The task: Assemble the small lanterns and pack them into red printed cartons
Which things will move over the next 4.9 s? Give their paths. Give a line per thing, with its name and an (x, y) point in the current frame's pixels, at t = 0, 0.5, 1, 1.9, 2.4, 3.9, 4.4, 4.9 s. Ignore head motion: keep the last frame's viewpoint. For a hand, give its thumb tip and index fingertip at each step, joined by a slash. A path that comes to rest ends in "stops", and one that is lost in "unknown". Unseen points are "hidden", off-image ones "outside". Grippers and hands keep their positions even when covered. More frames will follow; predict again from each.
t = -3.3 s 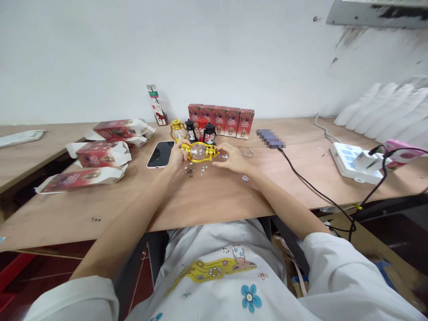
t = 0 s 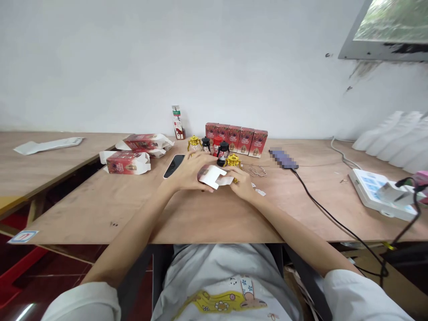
left hand: (213, 190)/(217, 161) (216, 189)/(218, 164) (217, 185)/(218, 168) (215, 181)/(215, 170) (216, 184)/(218, 173) (218, 186)/(219, 176) (218, 188)/(221, 176) (223, 197)/(220, 192)
right hand: (230, 179)/(221, 180) (223, 182)/(219, 169) (222, 181)/(223, 172) (227, 173)/(225, 173) (218, 179)/(220, 173) (215, 181)/(223, 172) (215, 183)/(221, 172) (225, 183)/(214, 163)

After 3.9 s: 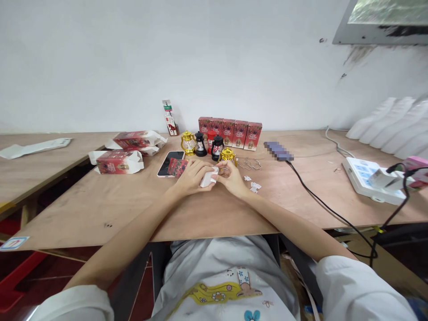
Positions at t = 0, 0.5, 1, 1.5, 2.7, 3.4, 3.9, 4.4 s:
small gold lantern: (227, 157) (227, 157) (227, 157) (227, 157) (233, 155) (221, 139) (211, 148) (211, 155)
red printed carton: (199, 173) (200, 173) (202, 172) (210, 155) (205, 161) (207, 163) (211, 171) (212, 169)
left hand: (213, 182)/(214, 171) (213, 184)/(215, 172) (218, 192)/(214, 188) (209, 171)/(196, 150) (214, 174)/(192, 151) (215, 178)/(198, 153) (217, 177)/(200, 155) (217, 176)/(199, 146)
right hand: (209, 176)/(217, 167) (209, 179)/(215, 167) (219, 178)/(208, 158) (211, 180)/(219, 150) (226, 161)/(237, 141) (222, 140)/(217, 130) (207, 159)/(212, 134) (212, 158)/(216, 152)

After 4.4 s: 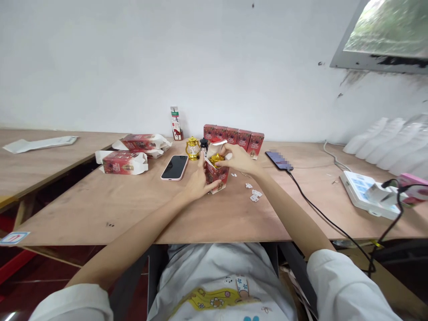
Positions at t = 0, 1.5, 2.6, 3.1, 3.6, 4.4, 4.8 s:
red printed carton: (216, 175) (220, 177) (220, 169) (277, 149) (269, 148) (260, 146) (260, 146)
left hand: (220, 182)/(205, 152) (219, 182)/(213, 157) (219, 186)/(213, 161) (218, 190)/(219, 175) stops
right hand: (217, 164)/(221, 158) (224, 158)/(219, 156) (216, 179)/(224, 144) (269, 151)/(287, 139) (264, 155)/(272, 144) unknown

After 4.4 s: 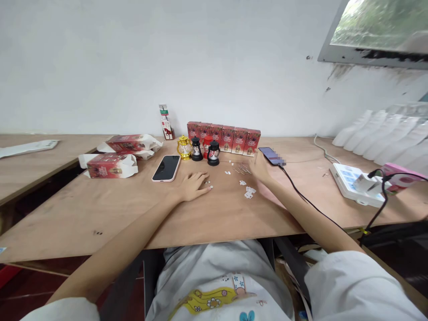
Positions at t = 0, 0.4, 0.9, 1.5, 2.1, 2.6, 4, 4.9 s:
small black lantern: (213, 152) (213, 152) (213, 152) (213, 152) (220, 152) (227, 166) (222, 166) (222, 168)
left hand: (211, 187)/(210, 176) (214, 187)/(211, 174) (215, 174)/(210, 165) (219, 166)/(209, 160) (213, 157)/(213, 157) (216, 157)/(216, 164) (208, 176)/(206, 177) (214, 170)/(216, 168)

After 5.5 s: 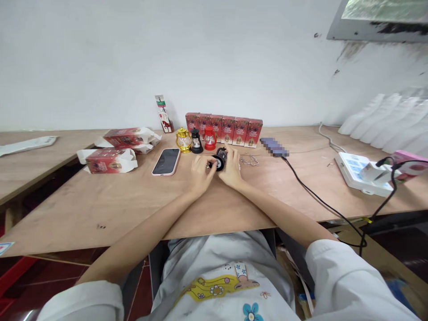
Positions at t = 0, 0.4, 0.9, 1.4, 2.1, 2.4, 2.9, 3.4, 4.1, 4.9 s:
left hand: (215, 163)/(215, 163) (217, 164)/(218, 164) (218, 164)/(218, 164) (217, 162)/(216, 163) (207, 167)/(207, 166) (206, 167)/(206, 167) (217, 161)/(217, 161) (216, 161)/(215, 162) (204, 167)/(204, 165) (216, 162)/(215, 164)
right hand: (218, 166)/(222, 144) (215, 164)/(224, 153) (215, 164)/(226, 155) (214, 164)/(221, 154) (219, 161)/(227, 152) (218, 162)/(226, 152) (217, 162)/(224, 153) (216, 163)/(222, 154) (218, 162)/(226, 152) (216, 163)/(223, 154)

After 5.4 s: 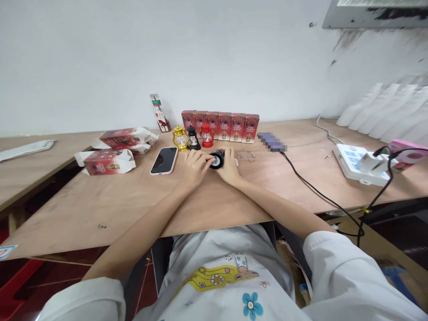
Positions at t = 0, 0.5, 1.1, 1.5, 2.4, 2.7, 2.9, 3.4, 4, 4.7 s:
small black lantern: (217, 160) (215, 160) (215, 160) (215, 161) (206, 154) (202, 152) (205, 156) (207, 157) stops
small white battery cover: hidden hidden hidden hidden hidden hidden (225, 155) (225, 149) (210, 160) (208, 160)
left hand: (213, 159)/(211, 161) (214, 157)/(208, 154) (214, 160)/(214, 154) (214, 161)/(213, 156) (211, 161)/(205, 149) (208, 160)/(200, 148) (209, 163)/(204, 150) (209, 166)/(207, 152) stops
right hand: (212, 162)/(218, 152) (212, 162)/(218, 152) (212, 163)/(218, 152) (212, 165)/(216, 153) (230, 163)/(225, 155) (232, 164)/(228, 162) (226, 162)/(223, 160) (218, 151)/(222, 149) (216, 165)/(210, 170) (213, 169)/(209, 167)

